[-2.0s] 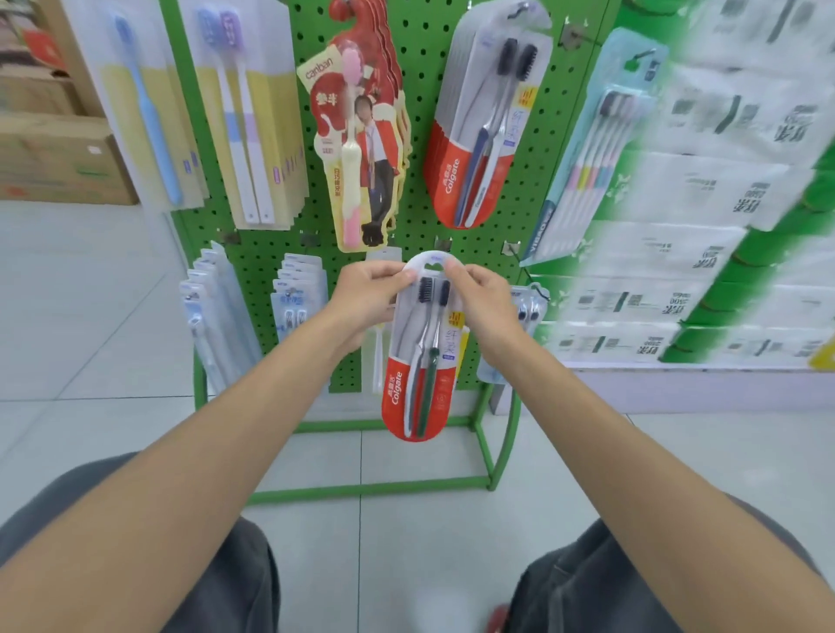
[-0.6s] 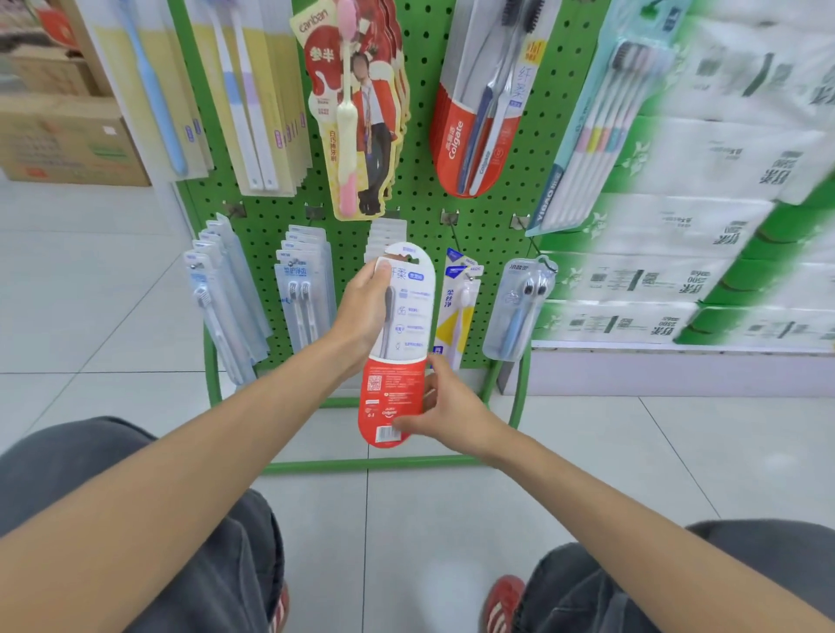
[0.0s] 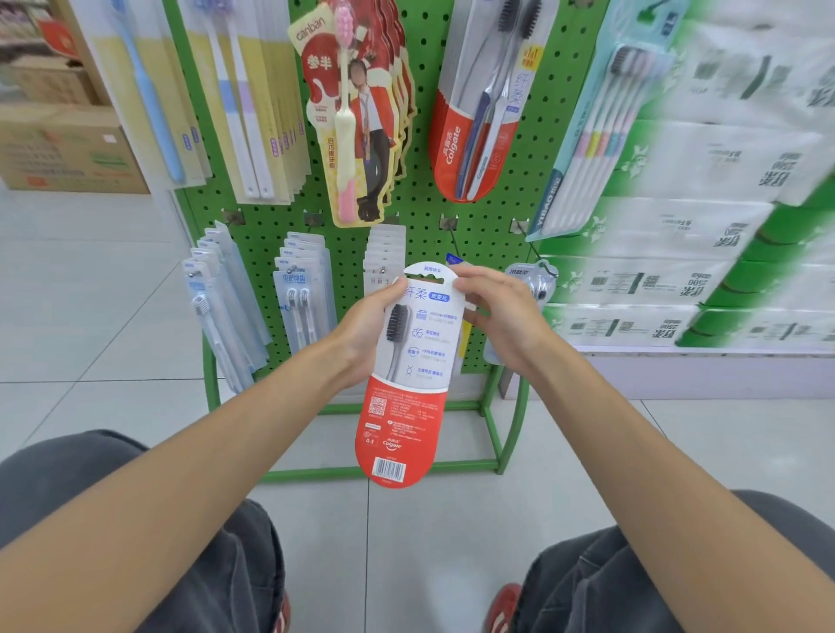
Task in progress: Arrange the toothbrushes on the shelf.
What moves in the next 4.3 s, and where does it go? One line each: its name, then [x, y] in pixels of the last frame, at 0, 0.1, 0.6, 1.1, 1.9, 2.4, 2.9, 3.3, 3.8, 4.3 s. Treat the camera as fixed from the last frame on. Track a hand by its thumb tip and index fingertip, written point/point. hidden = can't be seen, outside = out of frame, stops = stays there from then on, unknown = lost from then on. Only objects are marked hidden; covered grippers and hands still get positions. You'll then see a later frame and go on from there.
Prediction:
Colgate twin pack with white and green toothbrushes: [411, 376] [414, 373] [421, 344] [465, 241] [488, 74] [491, 79] [480, 85] [497, 85] [497, 87] [488, 68]
Colgate twin pack with navy and white toothbrushes: [492, 94] [492, 94] [492, 94] [492, 94] hidden hidden hidden [444, 147] [440, 149] [415, 172]
left hand: [407, 283]/[434, 294] [405, 282]/[433, 293] [402, 266]/[393, 241] [426, 149]/[434, 152] outside outside outside outside outside [405, 13]/[402, 3]
right hand: [453, 289]/[443, 276] [453, 284]/[444, 273] [401, 300]/[415, 266] [488, 182]/[457, 169] outside outside outside outside outside outside

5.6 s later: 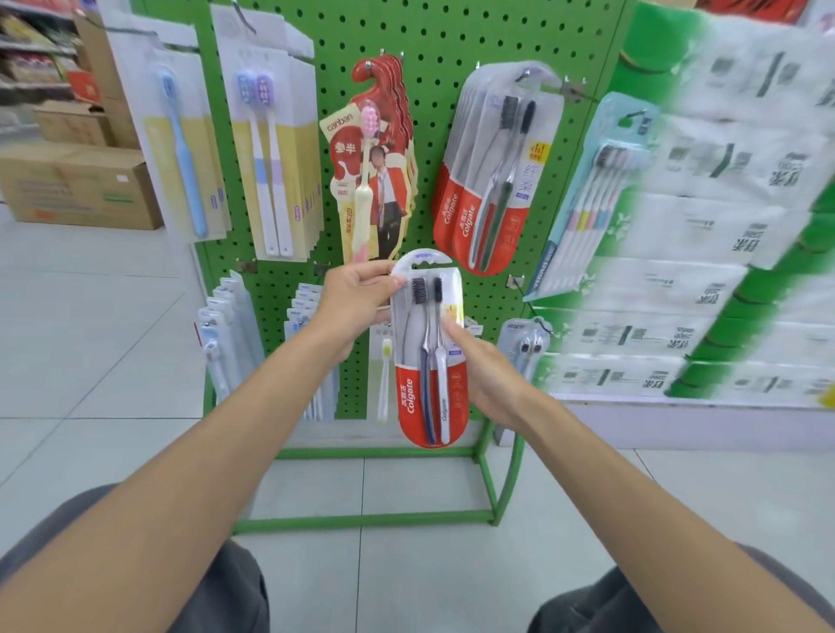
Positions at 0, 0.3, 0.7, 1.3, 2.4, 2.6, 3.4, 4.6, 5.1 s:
Colgate twin pack with white and green toothbrushes: [505, 176] [505, 176] [505, 176] [505, 176] [505, 176] [505, 176] [505, 176] [491, 162] [519, 155]
Colgate twin pack with navy and white toothbrushes: [429, 350] [415, 343] [429, 341] [422, 364] [454, 379] [475, 367] [444, 178] [450, 156] [465, 166]
left hand: [403, 279]/[409, 267] [384, 274]/[384, 258] [443, 281]/[409, 252] [408, 298]/[430, 287] [436, 298]/[448, 304] [428, 306]/[428, 293] [472, 90]/[445, 90] [477, 102]/[471, 85] [506, 106]/[516, 86]
right hand: [436, 322]/[415, 337] [420, 434]/[411, 426] [440, 428]/[440, 423] [419, 420]/[421, 392] [430, 332]/[437, 300] [472, 312]/[447, 305] [582, 25]/[549, 15] [538, 70]/[528, 75] [554, 58]/[540, 60]

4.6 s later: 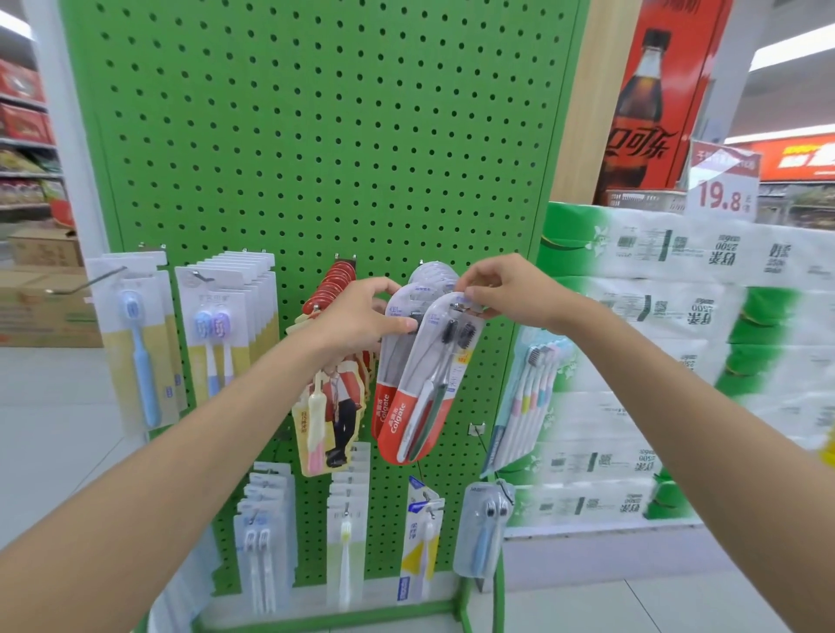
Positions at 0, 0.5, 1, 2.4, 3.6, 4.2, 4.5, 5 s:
Colgate twin pack with white and green toothbrushes: [432, 380] [456, 378] [433, 373] [433, 374] [439, 403] stops
Colgate twin pack with navy and pink toothbrushes: hidden hidden hidden [401, 340] [381, 415] [362, 557] [368, 582] [329, 580]
left hand: [417, 321]/[412, 303] [443, 323]/[452, 302] [414, 289]/[428, 281] [418, 287]/[418, 282] [369, 326]/[376, 320] [371, 462]/[375, 458] [365, 483]/[370, 481] [295, 484]/[297, 477]
right hand: [468, 293]/[460, 299] [480, 284]/[468, 288] [474, 278]/[459, 285] [456, 289]/[453, 304] [413, 327]/[397, 299] [401, 455]/[379, 452] [392, 474]/[382, 479] [353, 620]/outside

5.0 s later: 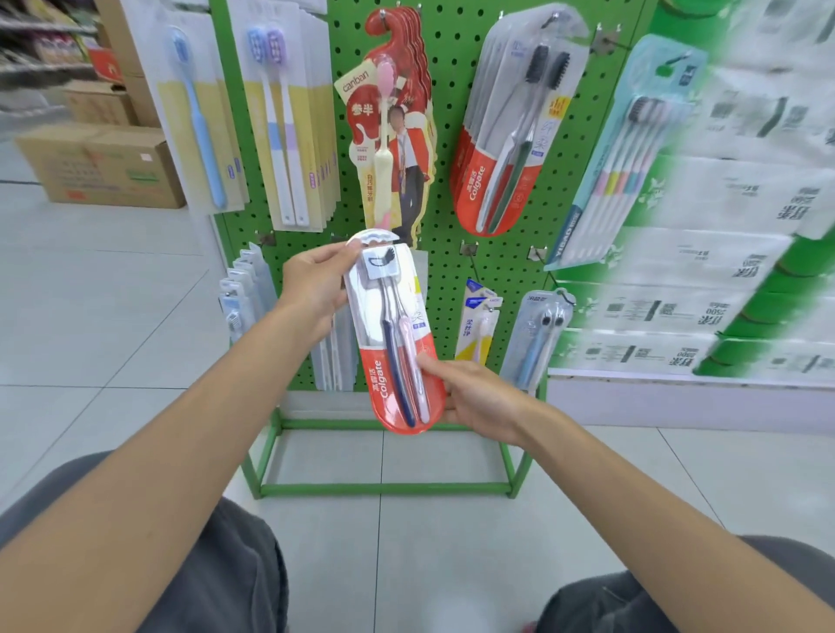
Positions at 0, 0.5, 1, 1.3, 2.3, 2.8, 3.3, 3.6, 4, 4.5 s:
Colgate twin pack with white and green toothbrushes: [518, 131] [518, 131] [518, 131] [518, 131] [518, 131] [518, 131] [518, 131] [539, 83] [524, 102] [524, 99]
Colgate twin pack with navy and pink toothbrushes: [394, 334] [416, 330] [412, 340] [419, 367] [439, 361] [457, 295] [461, 92] [461, 49] [456, 50] [463, 94]
left hand: [361, 248]/[361, 249] [416, 243]/[402, 246] [383, 264]/[399, 255] [409, 289]/[432, 288] [426, 293]/[432, 279] [452, 219]/[447, 208] outside outside outside [490, 23]/[478, 10]
right hand: [416, 363]/[400, 383] [430, 418]/[412, 363] [408, 422]/[420, 358] [428, 367]/[439, 337] [443, 322]/[428, 290] [481, 246]/[467, 224] outside outside/[532, 18] [543, 18]/[533, 42] [541, 20]/[536, 40]

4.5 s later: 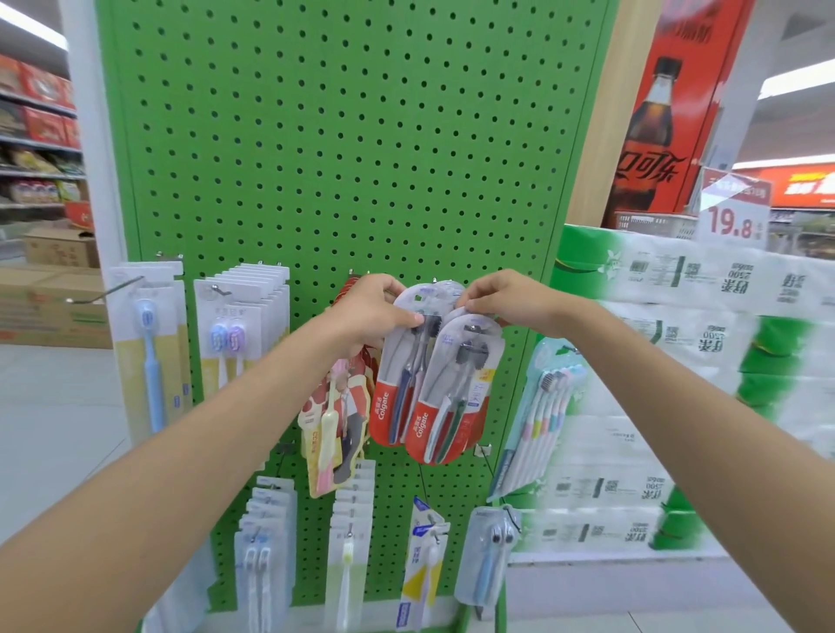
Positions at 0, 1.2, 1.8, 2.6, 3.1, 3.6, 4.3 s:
Colgate twin pack with white and green toothbrushes: [453, 389] [451, 399] [454, 401] [454, 397] [456, 397] [448, 391] [458, 344]
Colgate twin pack with navy and pink toothbrushes: [403, 365] [414, 366] [419, 375] hidden hidden hidden hidden
Colgate twin pack with green and pink toothbrushes: hidden hidden hidden [411, 350] [397, 377] [382, 393] [383, 464]
left hand: [423, 316]/[414, 303] [435, 330]/[429, 317] [448, 329]/[450, 320] [419, 307]/[417, 302] [398, 307]/[402, 302] [388, 320]/[387, 313] [373, 372]/[388, 360]
right hand: [465, 307]/[462, 320] [472, 309]/[465, 313] [477, 306]/[472, 307] [473, 303]/[475, 314] [480, 291]/[474, 292] [464, 331]/[460, 312] [415, 388]/[412, 346]

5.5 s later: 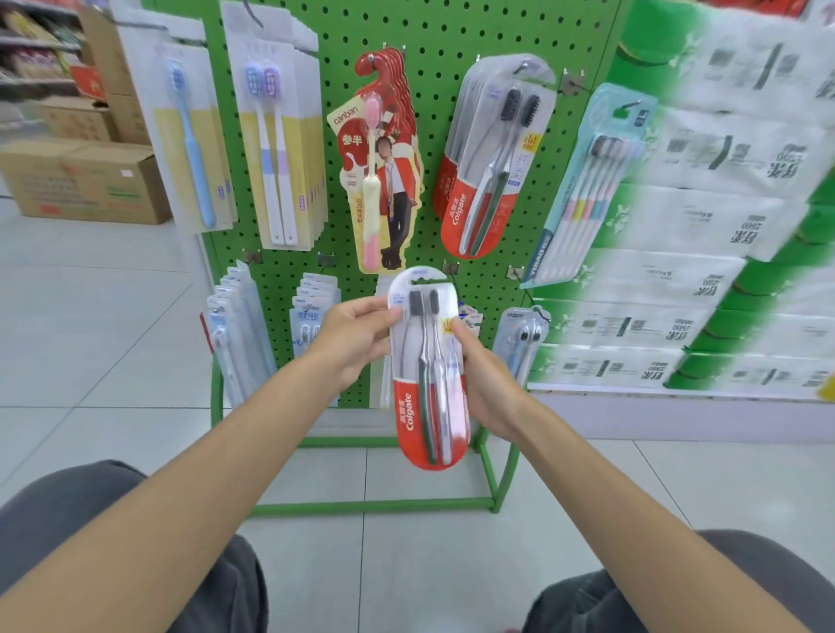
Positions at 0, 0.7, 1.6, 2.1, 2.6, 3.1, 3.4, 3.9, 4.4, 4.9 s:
Colgate twin pack with green and pink toothbrushes: [428, 369] [422, 350] [432, 396] [426, 403] [434, 394] [445, 391] [449, 372] [456, 269] [424, 145] [436, 135]
left hand: [401, 318]/[402, 309] [443, 311]/[397, 277] [431, 340]/[449, 327] [429, 345]/[444, 331] [420, 328]/[437, 319] [416, 339]/[408, 322] [432, 314]/[419, 297] [473, 207]/[460, 185] [441, 71]/[426, 60] [456, 80]/[438, 64]
right hand: [447, 324]/[418, 335] [428, 432]/[415, 390] [439, 379]/[445, 345] [477, 332]/[469, 336] [422, 374]/[472, 316] [452, 346]/[425, 345] [465, 332]/[453, 326] [518, 229]/[507, 201] [552, 21]/[529, 16] [498, 46]/[491, 85]

